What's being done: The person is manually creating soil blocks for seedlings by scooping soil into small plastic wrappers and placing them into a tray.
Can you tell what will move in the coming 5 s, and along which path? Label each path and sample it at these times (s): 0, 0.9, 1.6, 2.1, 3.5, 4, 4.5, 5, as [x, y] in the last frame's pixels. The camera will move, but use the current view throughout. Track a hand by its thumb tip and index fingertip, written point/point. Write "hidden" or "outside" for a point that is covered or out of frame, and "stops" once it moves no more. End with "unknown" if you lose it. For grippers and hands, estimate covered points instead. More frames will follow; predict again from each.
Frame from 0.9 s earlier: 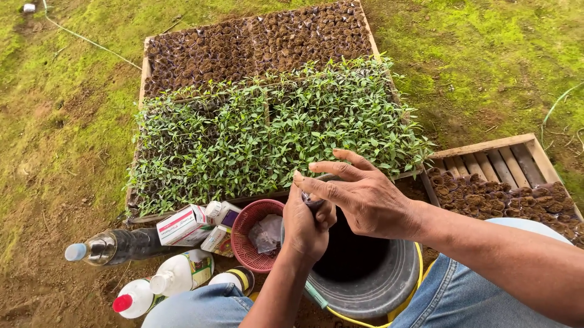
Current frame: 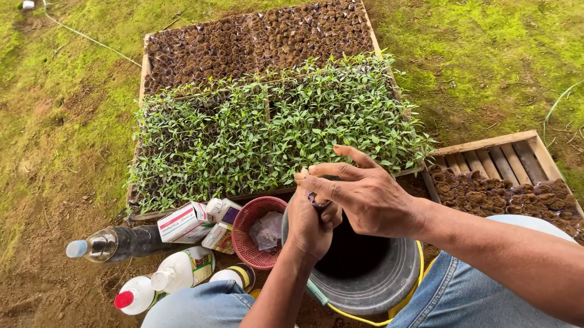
small purple plastic wrapper filled with soil: [318, 204] [275, 184] [254, 183] [282, 189] [316, 198] [305, 190] [286, 183] [288, 185]
left hand: [303, 166]/[321, 183] [254, 161]/[288, 175] [235, 165]/[266, 172] [263, 166]/[293, 176] [300, 178]/[324, 191] [282, 171]/[314, 183] [264, 169]/[293, 174] [265, 167]/[295, 181]
right hand: [335, 186]/[299, 175] [348, 229]/[347, 229] [353, 263]/[360, 263] [325, 257]/[332, 260] [316, 132]/[322, 171] [310, 138]/[320, 175] [328, 169]/[285, 172] [321, 172]/[278, 183]

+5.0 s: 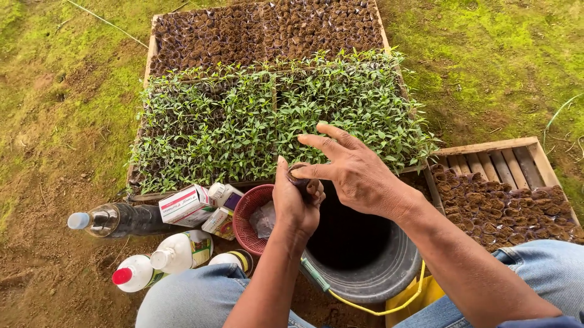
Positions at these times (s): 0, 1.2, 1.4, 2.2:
left hand: [278, 157]/[308, 172] [278, 155]/[305, 177] [278, 156]/[308, 176] [273, 159]/[310, 157]
right hand: [338, 164]/[294, 172] [338, 161]/[298, 171] [335, 165]/[296, 176] [327, 154]/[313, 154]

